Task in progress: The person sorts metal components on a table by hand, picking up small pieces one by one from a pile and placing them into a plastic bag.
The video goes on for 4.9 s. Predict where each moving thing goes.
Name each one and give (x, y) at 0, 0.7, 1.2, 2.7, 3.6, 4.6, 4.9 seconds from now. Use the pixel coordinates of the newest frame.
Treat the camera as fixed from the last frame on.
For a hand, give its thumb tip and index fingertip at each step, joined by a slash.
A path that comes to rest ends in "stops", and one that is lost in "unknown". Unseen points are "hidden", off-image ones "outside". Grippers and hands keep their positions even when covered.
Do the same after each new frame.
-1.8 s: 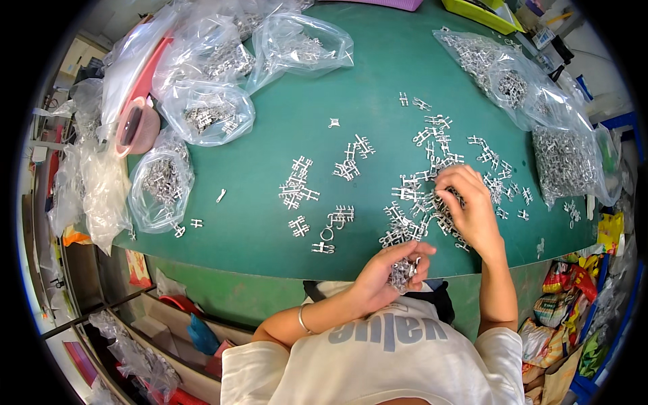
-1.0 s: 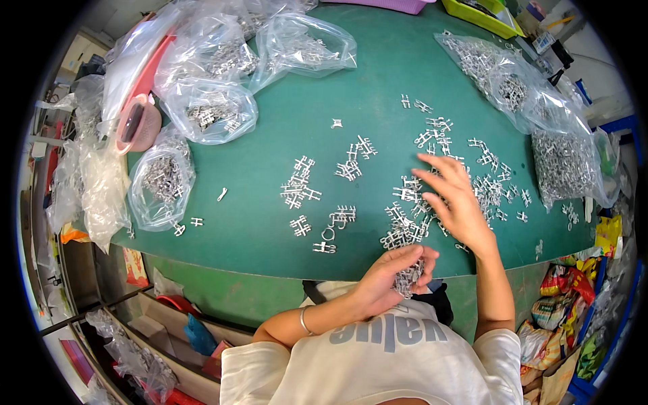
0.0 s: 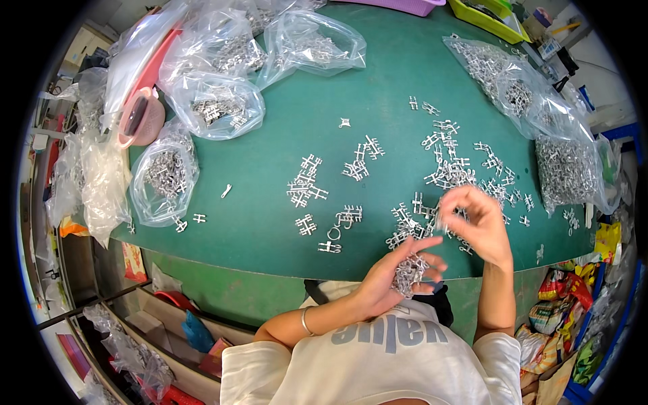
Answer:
handful of small metal components: (409, 274) (409, 287) (409, 288) (407, 280) (412, 196) (413, 202) (417, 207)
left hand: (422, 241)/(439, 248) (422, 253)/(419, 280) (425, 256)/(424, 280) (421, 262)/(431, 254) (418, 155)/(435, 168) (421, 175)/(434, 177) (423, 176)/(441, 184)
right hand: (438, 224)/(440, 213) (422, 202)/(425, 193) (432, 216)/(437, 204) (438, 173)/(439, 159) (451, 130)/(454, 123) (461, 138)/(455, 122) (466, 141)/(466, 126)

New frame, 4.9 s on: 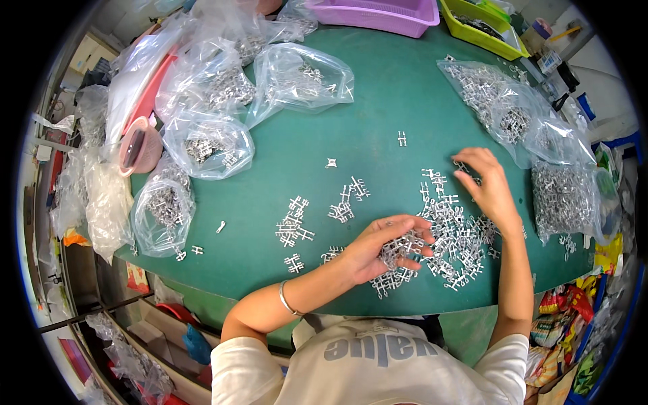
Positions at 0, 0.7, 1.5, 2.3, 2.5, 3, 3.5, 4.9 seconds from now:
left hand: (408, 219)/(427, 225) (406, 219)/(420, 215) (411, 226)/(420, 229) (409, 216)/(427, 210) (404, 217)/(424, 219) (396, 212)/(409, 233) (408, 220)/(418, 226) (416, 237)/(429, 216)
right hand: (457, 175)/(458, 160) (452, 179)/(450, 168) (465, 173)/(467, 169) (442, 203)/(435, 202) (449, 206)/(451, 191) (482, 194)/(488, 188) (459, 202)/(460, 195) (449, 221)/(447, 208)

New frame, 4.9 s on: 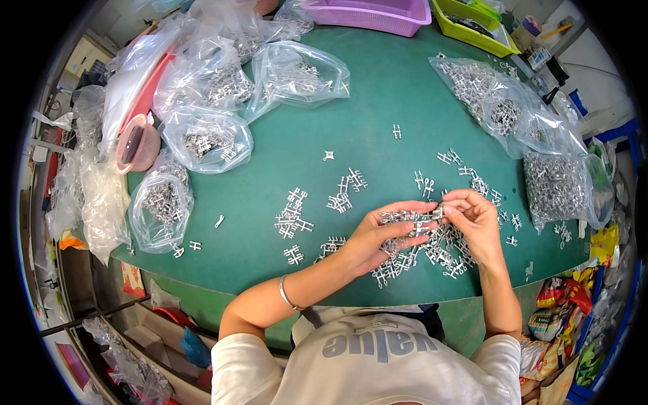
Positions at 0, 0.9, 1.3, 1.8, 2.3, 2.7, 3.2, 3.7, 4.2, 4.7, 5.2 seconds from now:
handful of small metal components: (403, 228) (388, 225) (392, 225) (396, 223) (389, 219) (388, 225) (384, 222) (386, 227) stops
left hand: (413, 224)/(425, 205) (396, 205)/(400, 195) (395, 205)/(410, 193) (402, 203)/(413, 193) (399, 205)/(405, 194) (396, 206)/(403, 198) (382, 194)/(390, 193) (389, 199)/(397, 200) stops
right hand: (445, 209)/(442, 197) (436, 188)/(442, 180) (429, 196)/(430, 185) (423, 210)/(427, 202) (434, 212)/(442, 198) (434, 232)/(442, 189) (424, 194)/(418, 191) (476, 219)/(482, 210) (476, 220)/(472, 205) (482, 207)/(480, 206) (614, 204)/(616, 202)

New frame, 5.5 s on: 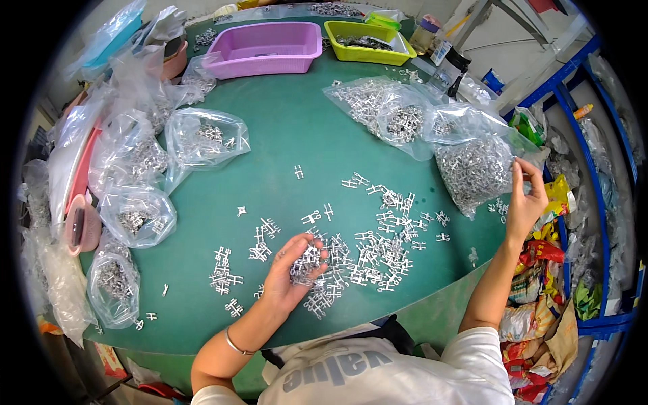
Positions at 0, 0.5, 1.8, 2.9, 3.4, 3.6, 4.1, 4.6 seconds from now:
handful of small metal components: (306, 263) (306, 264) (316, 269) stops
left hand: (300, 241)/(308, 238) (302, 241)/(309, 238) (316, 252)/(326, 244) (315, 247)/(333, 238) stops
right hand: (516, 165)/(516, 162) (432, 131)/(430, 119) (381, 234)/(379, 226) (369, 234)/(371, 230) (392, 235)/(394, 225) (388, 245)/(389, 236) (381, 255)/(383, 240) (376, 252)/(376, 243)

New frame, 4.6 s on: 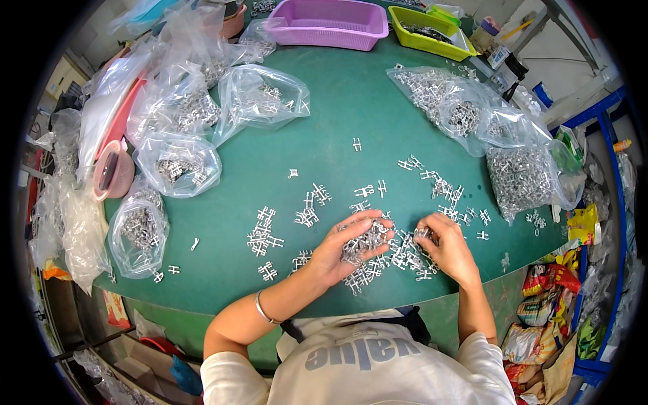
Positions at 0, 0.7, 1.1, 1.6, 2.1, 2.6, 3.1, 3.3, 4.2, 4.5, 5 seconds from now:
handful of small metal components: (364, 242) (365, 241) (365, 242) (364, 241) (371, 240) (357, 238) (358, 220) (351, 222) (321, 197) (197, 226) (152, 231)
left hand: (366, 220)/(379, 213) (366, 219)/(380, 211) (366, 219)/(380, 211) (366, 220)/(379, 212) (369, 215)/(389, 213) (353, 199)/(374, 205) (347, 195)/(365, 190) (342, 197)/(361, 193) (306, 173)/(323, 166) (179, 213)/(185, 208) (139, 229)/(137, 223)
right hand: (419, 238)/(421, 229) (414, 241)/(417, 230) (450, 210)/(448, 209) (413, 210)/(415, 203) (414, 189)/(401, 194) (361, 235)/(354, 219) (408, 190)/(390, 180) (389, 181)/(362, 181) (393, 196)/(364, 190) (369, 218)/(350, 221) (367, 215)/(354, 219)

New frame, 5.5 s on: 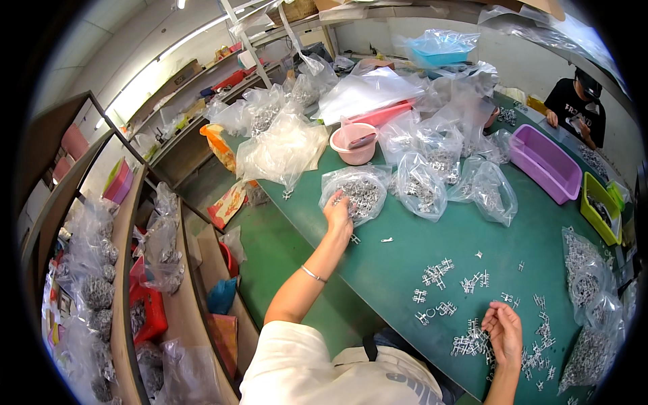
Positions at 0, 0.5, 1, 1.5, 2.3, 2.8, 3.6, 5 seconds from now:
left hand: (348, 197)/(342, 190) (351, 200)/(345, 187) (355, 195)/(346, 183) (356, 201)/(347, 186) (337, 204)/(334, 194) (346, 202)/(349, 194) (348, 203)/(348, 188) (359, 205)/(357, 198)

